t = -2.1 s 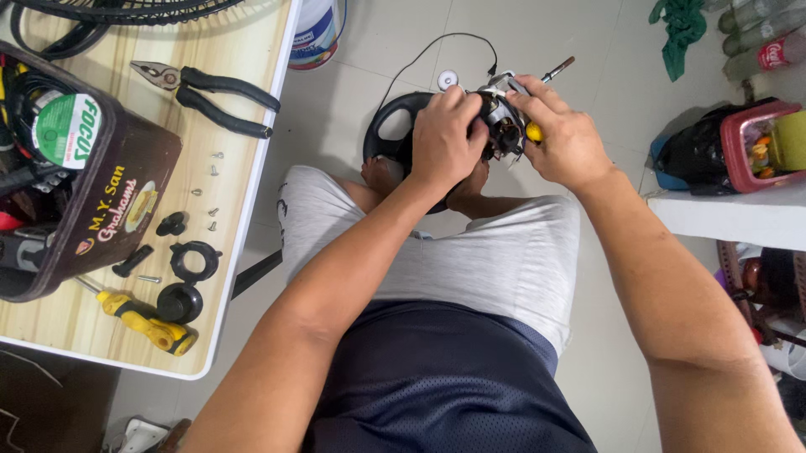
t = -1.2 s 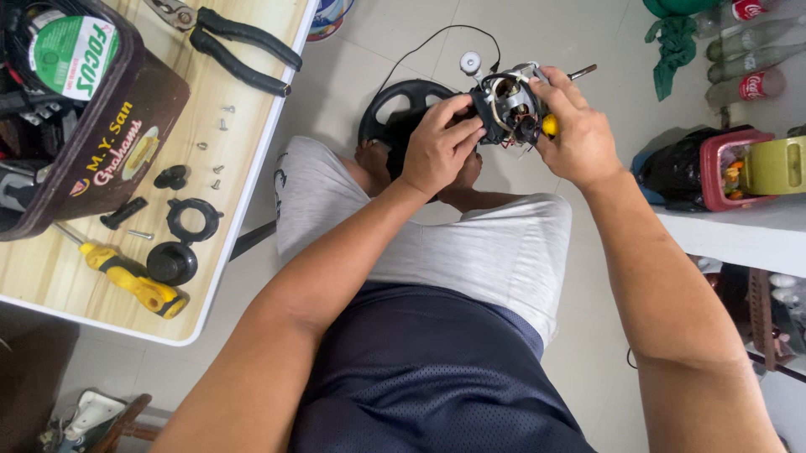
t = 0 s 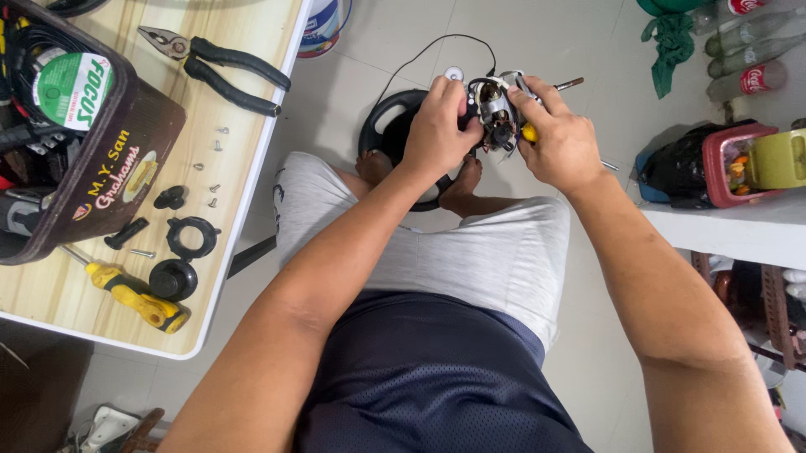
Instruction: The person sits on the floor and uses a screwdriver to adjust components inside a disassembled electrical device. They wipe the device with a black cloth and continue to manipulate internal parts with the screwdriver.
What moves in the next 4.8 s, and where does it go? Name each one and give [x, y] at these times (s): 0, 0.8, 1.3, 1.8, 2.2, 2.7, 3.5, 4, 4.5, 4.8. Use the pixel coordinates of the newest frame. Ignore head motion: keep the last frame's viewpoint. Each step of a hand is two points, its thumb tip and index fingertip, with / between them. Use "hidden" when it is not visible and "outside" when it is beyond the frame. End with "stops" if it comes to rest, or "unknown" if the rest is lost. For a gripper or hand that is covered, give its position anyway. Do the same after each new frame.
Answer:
black cloth: [401, 136] [433, 113] [431, 110] [462, 144] [457, 136] [486, 204] [474, 182] [466, 187] [457, 169] [486, 178]
yellow and black screwdriver: [531, 133] [576, 139] [558, 155] [526, 181] [513, 182] [530, 215] [589, 188] [503, 243] [473, 233] [504, 229]
left hand: [477, 122]/[460, 109] [443, 100]/[439, 99] [430, 84]/[422, 89] [453, 111]/[445, 116] [434, 66]/[440, 65] [486, 221]/[494, 174] [475, 188]/[469, 193] [477, 206]/[459, 171] [467, 177]/[453, 146] [491, 194]/[496, 136]
right hand: [519, 142]/[512, 93] [551, 137]/[556, 98] [533, 152]/[544, 118] [498, 180]/[508, 143] [482, 198]/[483, 182] [508, 220]/[511, 195] [685, 174]/[667, 176] [519, 267]/[515, 232] [466, 254]/[494, 176] [485, 214]/[487, 189]

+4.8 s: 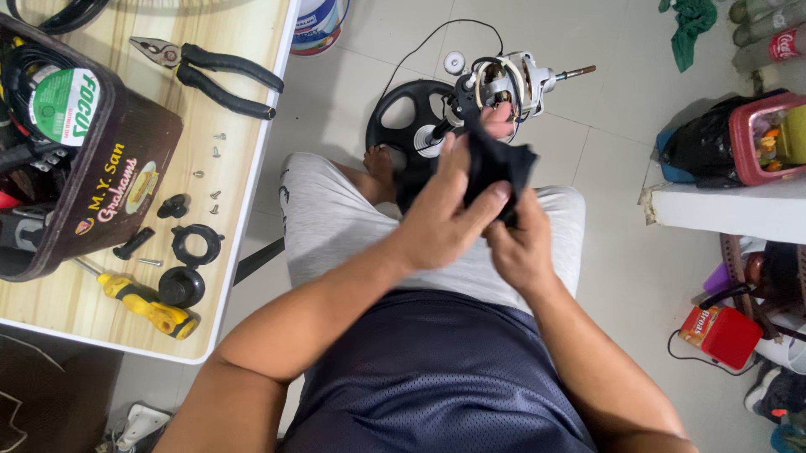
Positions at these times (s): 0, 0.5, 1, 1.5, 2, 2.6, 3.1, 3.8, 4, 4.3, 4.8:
stand fan with exposed motor: [506, 87] [512, 92] [519, 101] [517, 97] [515, 96] [508, 94] [515, 96] stops
black cloth: [485, 170] [511, 188] [530, 191] [520, 172] [516, 172] [517, 171] [524, 177] [526, 177] [523, 174] [528, 182] [518, 181]
yellow and black screwdriver: [508, 222] [557, 214] [567, 189] [546, 162] [544, 156] [546, 157] [559, 169] [555, 164] [552, 162] [560, 177] [543, 180]
left hand: [490, 186]/[493, 127] [498, 135]/[497, 81] [515, 145]/[494, 96] [502, 139]/[485, 99] [491, 142]/[482, 99] [492, 134]/[477, 93] [494, 143]/[481, 96] [494, 140]/[482, 94] [495, 140]/[484, 95] [502, 144]/[483, 96] [498, 148]/[484, 96]
right hand: [489, 207]/[490, 181] [557, 211]/[544, 211] [567, 204]/[578, 180] [548, 173]/[560, 151] [547, 169]/[561, 153] [550, 168]/[563, 143] [559, 181]/[572, 158] [558, 179]/[569, 151] [556, 177]/[562, 150] [563, 187]/[565, 164] [546, 190]/[547, 170]

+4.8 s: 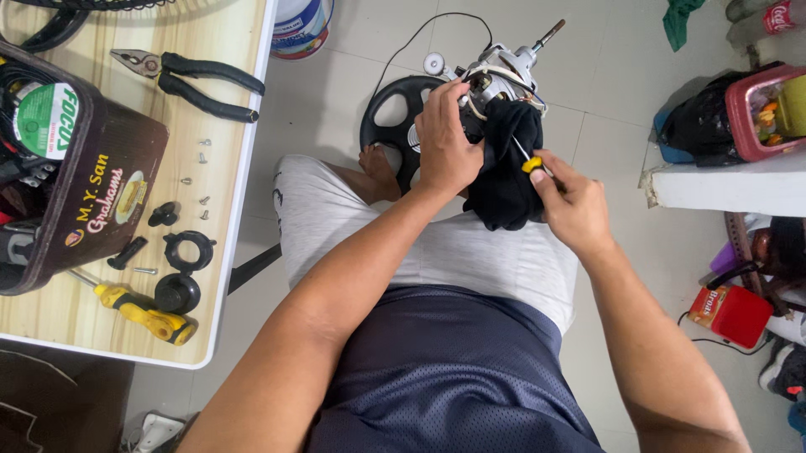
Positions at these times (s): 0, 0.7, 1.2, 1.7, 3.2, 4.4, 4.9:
stand fan with exposed motor: [501, 82] [502, 82] [495, 80] [496, 82] [487, 92] [487, 92] [501, 85]
black cloth: [508, 167] [507, 165] [515, 169] [524, 172] [480, 193] [490, 193] [474, 191]
yellow and black screwdriver: [533, 165] [532, 148] [547, 160] [555, 163] [507, 207] [495, 249] [519, 250]
left hand: [485, 135]/[466, 83] [491, 130]/[468, 84] [494, 126]/[464, 85] [482, 135]/[463, 86] [439, 159]/[433, 153] [494, 198]/[484, 162] [476, 132]/[502, 88]
right hand: [536, 174]/[537, 154] [531, 155]/[537, 131] [547, 168]/[553, 144] [559, 173]/[562, 152] [508, 217]/[505, 194] [484, 235]/[500, 189] [493, 182]/[490, 195]

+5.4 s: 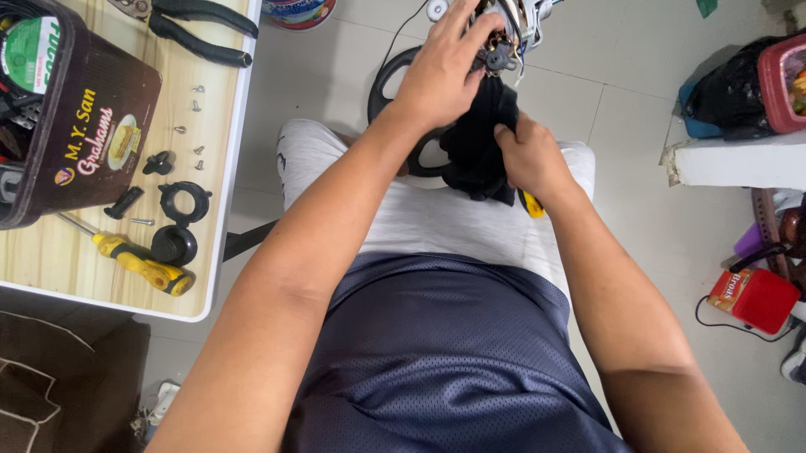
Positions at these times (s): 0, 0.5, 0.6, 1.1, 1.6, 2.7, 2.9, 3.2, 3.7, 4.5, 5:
black cloth: [480, 145] [477, 135] [476, 132] [469, 126] [464, 122] [463, 127] [467, 132] [472, 145] [473, 147] [469, 149] [467, 151]
yellow and black screwdriver: [531, 203] [532, 201] [529, 198] [523, 192] [513, 190] hidden hidden [530, 209] [532, 215] stops
left hand: [478, 73]/[496, 29] [466, 60]/[471, 16] [467, 48]/[470, 9] [460, 23]/[457, 5] [460, 27]/outside [457, 30]/outside [450, 36]/outside [449, 39]/outside [462, 51]/[474, 14] [465, 64]/[459, 10] [446, 51]/[447, 12]
right hand: [499, 126]/[504, 131] [496, 126]/[506, 126] [493, 123]/[503, 122] [485, 118]/[491, 117] [480, 111]/[487, 107] [485, 106]/[492, 98] [496, 118]/[502, 113] [495, 138]/[506, 143] [498, 140]/[506, 142] [493, 147]/[498, 155] [490, 149]/[499, 161]

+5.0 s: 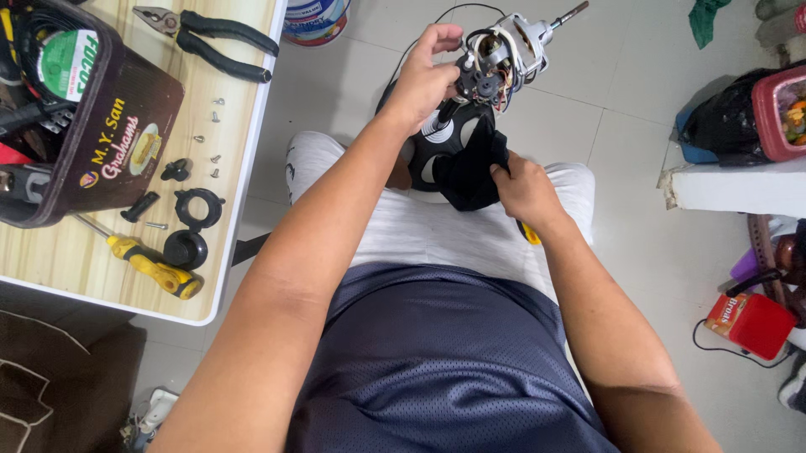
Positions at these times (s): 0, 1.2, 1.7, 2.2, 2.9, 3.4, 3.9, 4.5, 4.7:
stand fan with exposed motor: [501, 60] [489, 46] [489, 37] [505, 48] [509, 61] [505, 68] [507, 79] [516, 78] [519, 78]
black cloth: [471, 166] [455, 124] [453, 131] [452, 116] [455, 133] [460, 144] [449, 123] [436, 101] [433, 93]
yellow and black screwdriver: [529, 232] [490, 186] hidden hidden [468, 142] [470, 157] [473, 171] hidden hidden
left hand: [454, 70]/[456, 33] [431, 57]/[433, 27] [427, 45]/[437, 40] [463, 34]/[463, 42] [473, 58]/[461, 55] [472, 69]/[457, 58] [478, 86]/[458, 71] [494, 88]/[467, 69] [494, 88]/[469, 69]
right hand: [494, 165]/[501, 177] [471, 110]/[475, 97] [469, 121]/[472, 109] [473, 112]/[473, 101] [475, 120]/[473, 103] [471, 109]/[470, 97] [474, 138]/[469, 134] [468, 134]/[468, 130] [464, 124]/[471, 109]

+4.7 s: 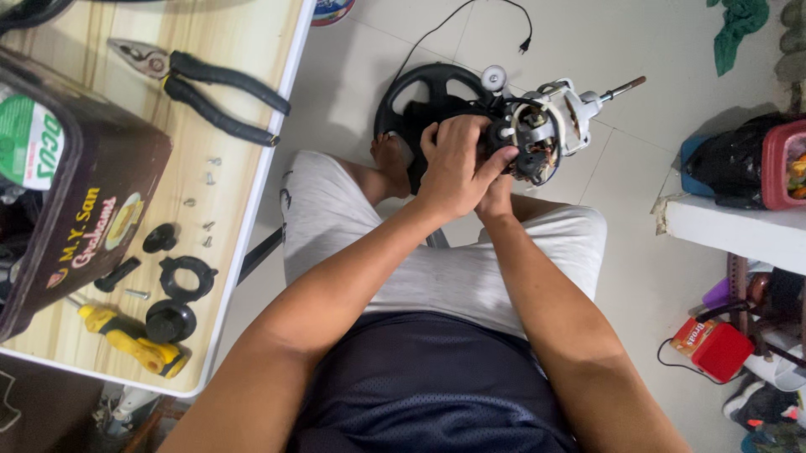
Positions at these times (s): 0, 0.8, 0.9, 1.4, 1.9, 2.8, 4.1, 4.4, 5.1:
black cloth: [441, 116] [414, 160] [416, 155] [433, 105] [435, 114] [422, 130] [433, 109] [419, 161] [458, 202]
left hand: [513, 155]/[489, 124] [506, 148]/[484, 121] [508, 151]/[483, 123] [509, 157]/[480, 131] [510, 160]/[481, 134] [509, 158]/[483, 132] [507, 151]/[485, 129] [508, 153]/[487, 130] [502, 139]/[482, 117]
right hand: [470, 155]/[479, 139] [464, 153]/[464, 139] [478, 147]/[467, 135] [456, 145]/[449, 132] [467, 148]/[464, 133] [464, 160]/[468, 140] [468, 151]/[472, 137] [464, 150]/[472, 134] [481, 160]/[479, 164]

